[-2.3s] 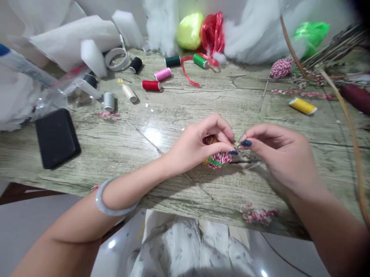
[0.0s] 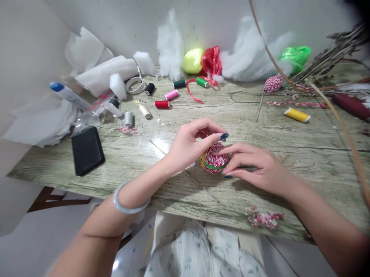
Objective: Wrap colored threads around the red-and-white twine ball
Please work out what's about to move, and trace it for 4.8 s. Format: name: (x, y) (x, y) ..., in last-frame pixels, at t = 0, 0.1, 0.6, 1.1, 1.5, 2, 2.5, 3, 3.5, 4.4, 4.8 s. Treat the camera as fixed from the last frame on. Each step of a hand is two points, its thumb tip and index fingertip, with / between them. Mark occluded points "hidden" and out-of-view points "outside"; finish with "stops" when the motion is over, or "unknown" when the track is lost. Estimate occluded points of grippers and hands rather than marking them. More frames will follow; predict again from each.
red-and-white twine ball with green band: (214, 158) (215, 158) (213, 159) (214, 159) (214, 159) (215, 159) (215, 163) (215, 164) (215, 165) (215, 174) (216, 172)
thin yellow thread strand: (223, 139) (224, 140) (232, 151) (235, 147) (233, 145) (235, 149) (234, 153) stops
left hand: (228, 137)/(224, 138) (229, 139)/(225, 138) (229, 145)/(227, 139) (233, 148)/(230, 149) (237, 150)/(228, 149) (234, 153)/(229, 153) (238, 156)/(230, 158) (239, 158)/(231, 160) (237, 157)/(230, 159) (239, 168)/(232, 163) (234, 160)/(231, 161)
right hand: (229, 172)/(225, 177) (229, 173)/(226, 178) (242, 159)/(245, 161) (240, 150)/(243, 153) (239, 152)/(243, 151) (238, 152)/(241, 151) (237, 157)/(240, 159) (238, 154)/(242, 154) (236, 154)/(239, 153) unknown

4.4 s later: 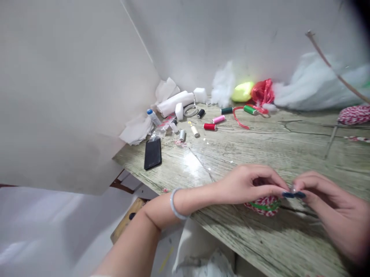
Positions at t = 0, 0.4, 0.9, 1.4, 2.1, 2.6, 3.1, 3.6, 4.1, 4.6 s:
red-and-white twine ball with green band: (263, 202) (264, 200) (260, 193) (261, 193) (263, 194) (270, 186) (283, 180) (278, 178) (302, 166) (298, 170)
thin yellow thread strand: (292, 191) (293, 189) (276, 176) (285, 178) (281, 180) (266, 167) (271, 164) (276, 173) (274, 168) (300, 216)
left hand: (297, 205)/(286, 197) (290, 193)/(285, 194) (278, 175)/(272, 177) (279, 177)/(275, 181) (278, 177)/(276, 179) (273, 163)/(265, 167) (280, 166)/(268, 169) (284, 175)/(279, 179) (279, 168)/(269, 175) (299, 212)/(296, 216)

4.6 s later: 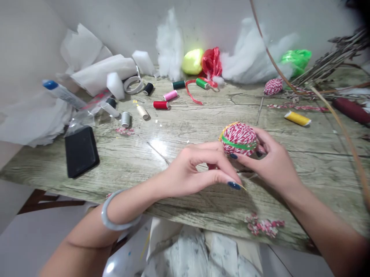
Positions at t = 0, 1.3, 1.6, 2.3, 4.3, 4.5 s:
red-and-white twine ball with green band: (239, 140) (230, 164) (230, 164) (229, 163) (224, 169) (222, 164)
right hand: (232, 156)/(241, 129) (225, 189)/(225, 149) (224, 189)/(226, 149) (226, 187)/(225, 148) (223, 192)/(219, 154) (225, 183)/(217, 156)

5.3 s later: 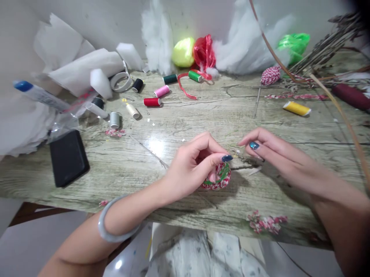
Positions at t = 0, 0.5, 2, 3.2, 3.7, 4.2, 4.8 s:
left hand: (231, 158)/(226, 163) (235, 161)/(226, 162) (236, 167)/(222, 166) (240, 165)/(223, 165) stops
right hand: (250, 148)/(239, 147) (244, 147)/(242, 151) (230, 156)/(237, 158) (232, 160)/(237, 159) (232, 159)/(237, 159) (231, 161)/(237, 161) (236, 167)/(243, 159)

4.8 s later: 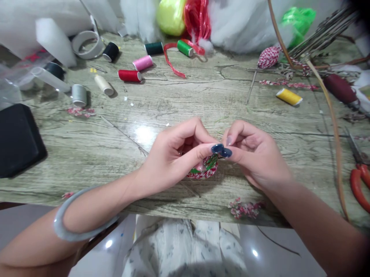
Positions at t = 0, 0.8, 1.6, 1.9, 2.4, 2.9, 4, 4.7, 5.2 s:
red-and-white twine ball with green band: (202, 164) (206, 167) (205, 168) (205, 168) (206, 167) (210, 166) (200, 164) (199, 166) (199, 167)
thin yellow thread strand: (222, 145) (227, 160) (227, 166) (227, 165) (227, 164) (227, 158) (220, 146) stops
left hand: (228, 156)/(214, 156) (230, 168)/(219, 170) (230, 169)/(219, 174) (230, 167)/(219, 174) (230, 167)/(221, 173) (232, 165)/(219, 170) (220, 148)/(215, 154) (225, 159)/(208, 159) (223, 160)/(207, 160)
right hand: (222, 156)/(231, 147) (227, 159)/(227, 158) (230, 168)/(230, 168) (231, 162)/(227, 170) (231, 153)/(229, 169) (237, 147)/(235, 158) (215, 164)/(216, 164) (219, 163)/(223, 162) (219, 165)/(223, 161)

